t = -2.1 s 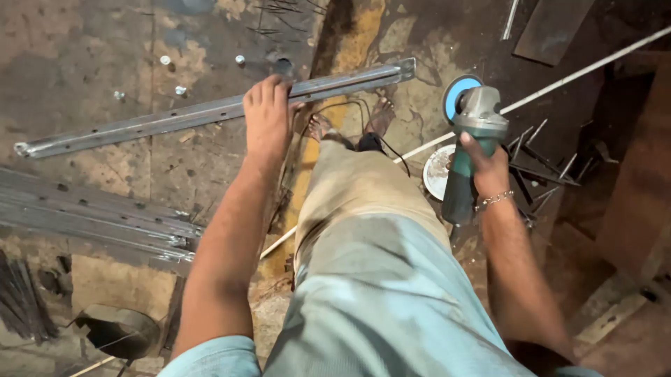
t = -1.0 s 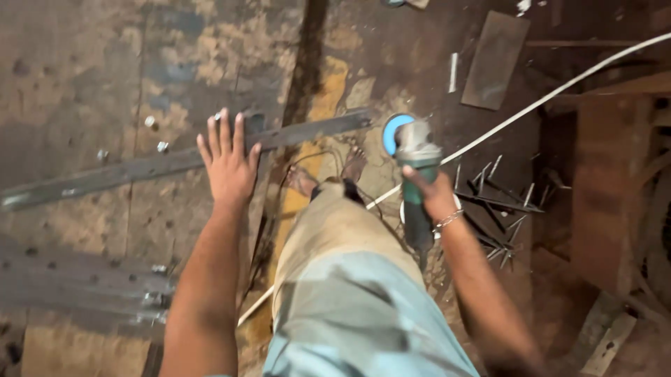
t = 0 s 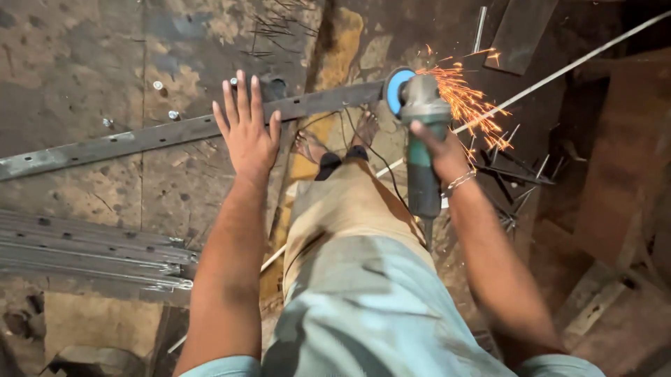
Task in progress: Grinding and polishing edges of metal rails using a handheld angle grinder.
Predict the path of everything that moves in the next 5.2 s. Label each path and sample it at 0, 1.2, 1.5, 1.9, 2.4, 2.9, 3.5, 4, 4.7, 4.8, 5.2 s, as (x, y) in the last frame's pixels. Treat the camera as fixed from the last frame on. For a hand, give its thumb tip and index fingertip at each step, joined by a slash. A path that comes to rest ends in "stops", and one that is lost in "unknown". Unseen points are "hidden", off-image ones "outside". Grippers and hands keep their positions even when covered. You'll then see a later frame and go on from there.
green angle grinder with blue disc: (423, 136) (426, 152) (428, 162) (438, 164) (386, 128) (352, 128) (442, 104) (418, 85) outside outside (207, 62)
long perforated steel rail: (194, 129) (206, 131) (198, 133) (199, 131) (200, 128) (216, 141) (227, 126) (141, 46) (158, 74) (167, 76) (167, 76)
left hand: (279, 116)/(254, 82) (280, 117)/(256, 84) (281, 117)/(256, 83) (283, 117)/(260, 83) (269, 120)/(255, 90) (242, 178)/(224, 163) (238, 126)/(236, 108) (150, 32)/(144, 28) (94, 152)/(82, 150) (93, 180)/(76, 178) (207, 254)/(206, 249)
right hand: (416, 126)/(416, 129) (419, 144)/(417, 148) (423, 151)/(418, 156) (439, 150)/(429, 160) (364, 131)/(396, 116) (332, 133)/(363, 124) (422, 96)/(439, 80) (398, 84)/(417, 55) outside outside (172, 75)/(209, 59)

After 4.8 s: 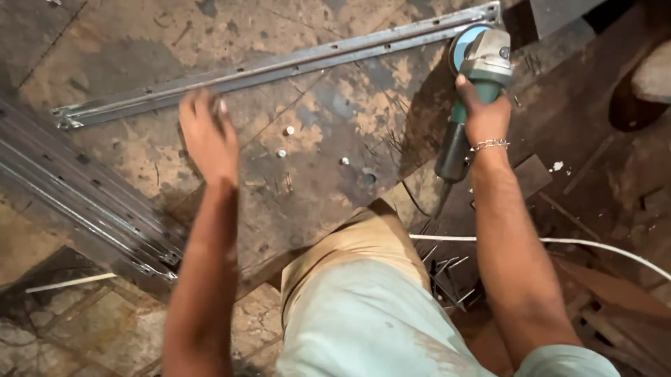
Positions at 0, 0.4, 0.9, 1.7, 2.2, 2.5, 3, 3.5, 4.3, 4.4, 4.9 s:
green angle grinder with blue disc: (476, 99) (391, 101) (213, 168) (275, 147) (487, 112) (527, 187) (537, 201) (530, 187) (487, 163) (473, 139) (437, 67)
long perforated steel rail: (281, 67) (281, 67) (281, 67) (281, 67) (281, 67) (293, 66) (321, 81) outside (307, 63) stops
left hand: (222, 106)/(213, 95) (256, 227)/(256, 222) (201, 190)/(237, 176) (261, 166)/(289, 171) (295, 121)/(276, 100) (309, 73)/(305, 61) (336, 94)/(335, 78) outside (325, 116)/(328, 115) (368, 132)/(372, 128) (415, 77)/(421, 98)
right hand: (461, 77)/(473, 82) (365, 91)/(383, 97) (182, 174)/(212, 164) (241, 145)/(275, 137) (479, 90)/(484, 109) (540, 176)/(535, 169) (557, 196)/(537, 190) (549, 185)/(534, 172) (491, 153)/(492, 145) (465, 125)/(469, 121) (413, 52)/(430, 61)

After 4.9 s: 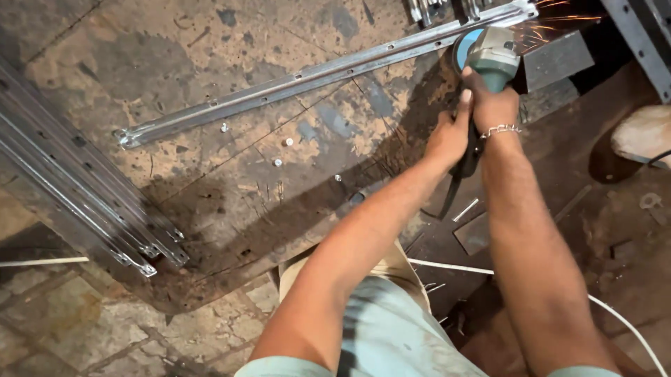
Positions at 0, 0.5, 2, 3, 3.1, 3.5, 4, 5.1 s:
green angle grinder with blue disc: (484, 92) (373, 112) (398, 141) (374, 104) (372, 100) (403, 93) (355, 75) (227, 96)
long perforated steel rail: (330, 73) (330, 73) (351, 15) (259, 78) (311, 25) stops
left hand: (466, 97)/(455, 120) (355, 124)/(363, 135) (231, 77)/(217, 67) (222, 131)/(212, 125) (280, 148)/(271, 143) (386, 119)/(382, 130) (339, 96)/(345, 109) (231, 128)/(251, 133)
right hand: (468, 72)/(477, 85) (349, 104)/(367, 107) (400, 119)/(398, 123) unknown

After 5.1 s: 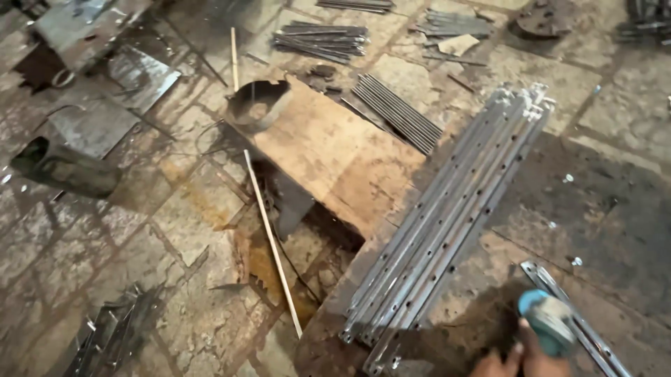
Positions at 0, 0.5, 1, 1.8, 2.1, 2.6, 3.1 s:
green angle grinder with blue disc: (545, 335) hidden hidden outside outside outside outside
long perforated steel rail: (598, 346) (598, 346) (598, 346) outside outside outside outside

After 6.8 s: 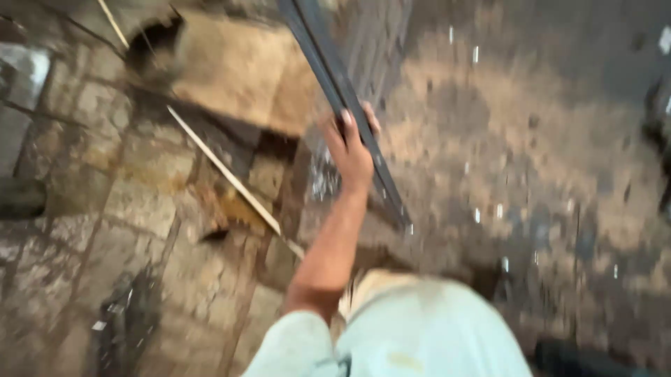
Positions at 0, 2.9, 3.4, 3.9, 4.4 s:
green angle grinder with blue disc: (587, 361) (581, 354) outside outside outside
long perforated steel rail: (341, 94) (368, 81) (427, 74) stops
left hand: (347, 109)/(359, 109) (375, 104)/(356, 86) (439, 159)/(435, 141) outside outside
right hand: outside outside/(590, 359) outside outside outside

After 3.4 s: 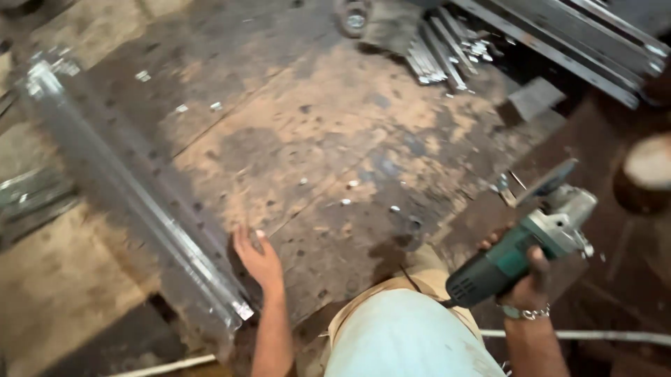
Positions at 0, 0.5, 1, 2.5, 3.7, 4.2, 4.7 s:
green angle grinder with blue disc: (519, 249) (616, 272) (654, 267) (660, 277) (611, 253) (610, 261) (609, 271)
long perforated steel rail: (524, 37) (524, 37) (524, 37) (460, 129) (312, 177) (314, 157) (313, 152)
grey work glove: (393, 23) (393, 23) (368, 16) (360, 45) stops
left hand: (260, 233)/(243, 226) (447, 113)/(433, 98) (419, 44)/(409, 34) (451, 99)/(451, 102) (334, 179)/(326, 184) (324, 158)/(314, 164) (320, 158)/(314, 158)
right hand: (537, 254)/(509, 229) (640, 276)/(600, 248) outside/(635, 257) outside/(642, 264) (660, 255)/(618, 230) unknown

